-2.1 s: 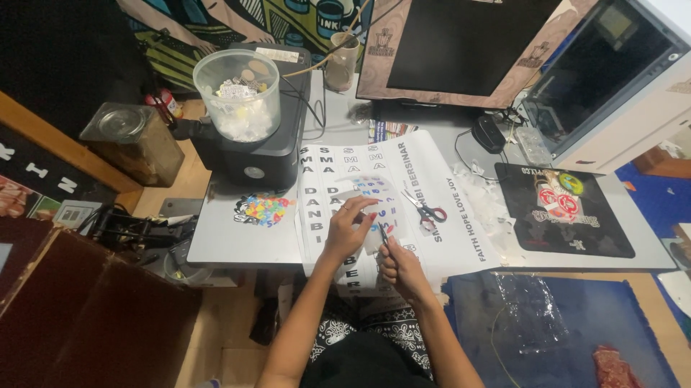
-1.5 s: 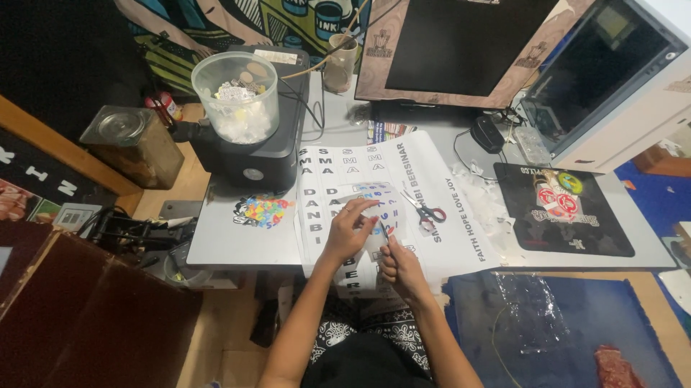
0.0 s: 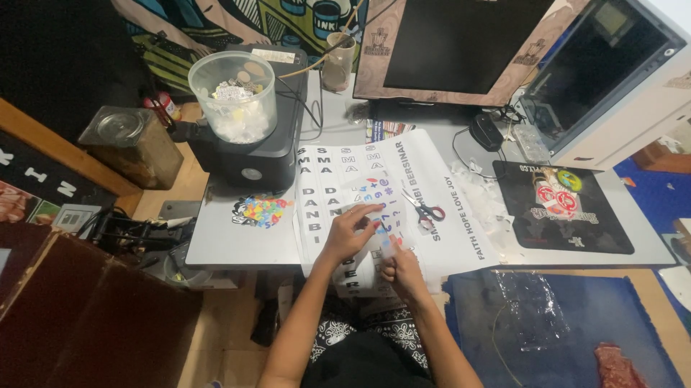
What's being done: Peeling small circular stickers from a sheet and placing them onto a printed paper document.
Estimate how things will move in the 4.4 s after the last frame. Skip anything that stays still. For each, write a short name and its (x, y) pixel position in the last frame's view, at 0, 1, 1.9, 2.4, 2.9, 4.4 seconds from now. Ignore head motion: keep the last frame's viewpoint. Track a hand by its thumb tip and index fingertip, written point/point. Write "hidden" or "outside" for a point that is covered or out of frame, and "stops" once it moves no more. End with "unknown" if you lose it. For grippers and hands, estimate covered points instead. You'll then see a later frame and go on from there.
translucent sheet of colorful symbol stickers: (380, 210) (385, 215) (386, 220) (391, 223) (393, 224) (410, 236)
strip of blue number stickers: hidden (384, 250) (385, 258) (388, 259) (389, 263) (398, 269)
right hand: (392, 235)/(389, 256) (386, 232)/(380, 256) (382, 240)/(374, 253) (380, 238)/(375, 240) (385, 237)/(371, 240) (393, 237)/(382, 248)

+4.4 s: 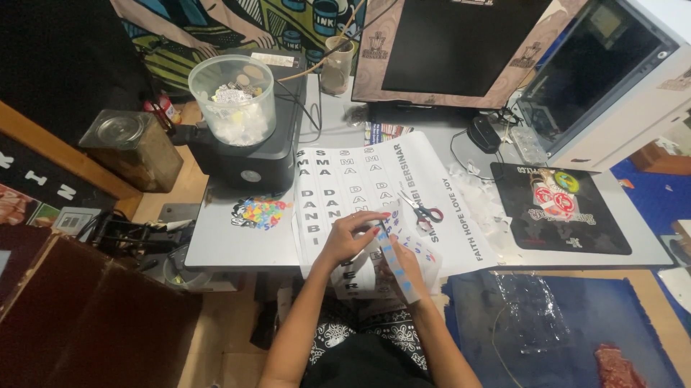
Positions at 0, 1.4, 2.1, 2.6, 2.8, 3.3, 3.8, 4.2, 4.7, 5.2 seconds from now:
small black thread snips: (385, 230) (391, 228) (383, 223) (382, 225) (383, 225) (387, 233) (393, 203) (417, 198) (429, 198) (381, 226)
translucent sheet of colorful symbol stickers: (408, 237) (397, 225) (397, 225) (397, 225) (392, 220) (359, 203) (344, 190) stops
strip of blue number stickers: (397, 269) (367, 254) (360, 252) (358, 257) (357, 255) (352, 236) (356, 238) (384, 217) (379, 200) (363, 197)
left hand: (380, 228)/(388, 217) (376, 227)/(367, 202) (372, 225)/(380, 212) (375, 229)/(384, 215) (374, 230)/(383, 212) (342, 208)/(303, 179) (362, 216)/(304, 180) (375, 228)/(368, 204) (351, 210)/(354, 200) (351, 212)/(361, 203)
right hand: (392, 239)/(381, 250) (396, 228)/(393, 247) (391, 223)/(397, 242) (389, 226)/(399, 245) (390, 228)/(399, 246) (388, 241)/(396, 252) (376, 212)/(377, 211) (404, 200)/(401, 200) (425, 192)/(415, 194) (370, 214)/(366, 222)

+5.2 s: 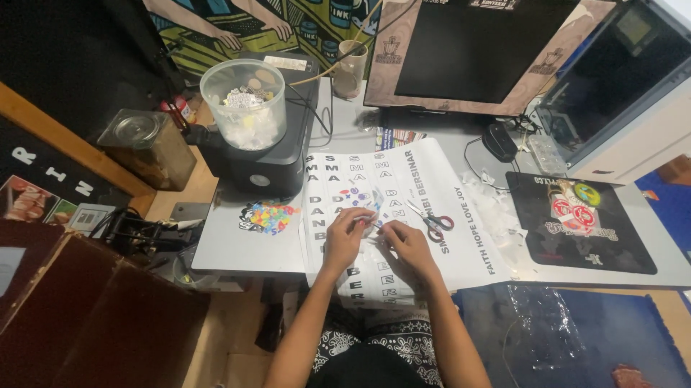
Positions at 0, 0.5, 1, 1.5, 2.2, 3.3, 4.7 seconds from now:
small black thread snips: (393, 237) (393, 236) (393, 236) (394, 236) (395, 234) (392, 232) (397, 224)
strip of blue number stickers: (376, 207) (396, 212) (389, 210) (388, 207) (381, 209) (382, 206) (382, 201)
left hand: (363, 222)/(373, 213) (372, 229)/(385, 217) (376, 231)/(386, 215) (378, 232)/(385, 214) (371, 223)/(376, 212) (374, 230)/(383, 211) (383, 228)/(386, 202)
right hand: (382, 224)/(378, 233) (385, 225)/(381, 237) (383, 227)/(382, 239) (385, 227)/(383, 240) (387, 225)/(386, 238) (387, 225)/(387, 241) (390, 229)/(389, 223)

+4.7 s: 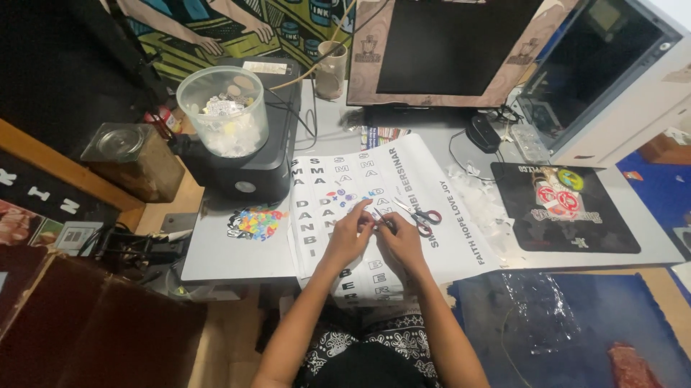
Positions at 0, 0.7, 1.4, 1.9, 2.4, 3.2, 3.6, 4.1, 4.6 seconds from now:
strip of blue number stickers: (368, 199) (379, 189) (368, 196) stops
left hand: (372, 226)/(373, 200) (374, 207)/(376, 181) (361, 229)/(359, 211) (369, 230)/(367, 221) (367, 230)/(368, 219) (371, 229)/(368, 223) (366, 231)/(366, 221) (367, 232)/(366, 229) (365, 227)/(364, 220)
right hand: (379, 226)/(377, 221) (384, 212)/(384, 207) (376, 221)/(377, 223) (370, 229)/(374, 228) (372, 229)/(374, 227) (371, 229)/(373, 227) (373, 228)/(373, 227) (377, 227)/(377, 226) (380, 219)/(370, 218)

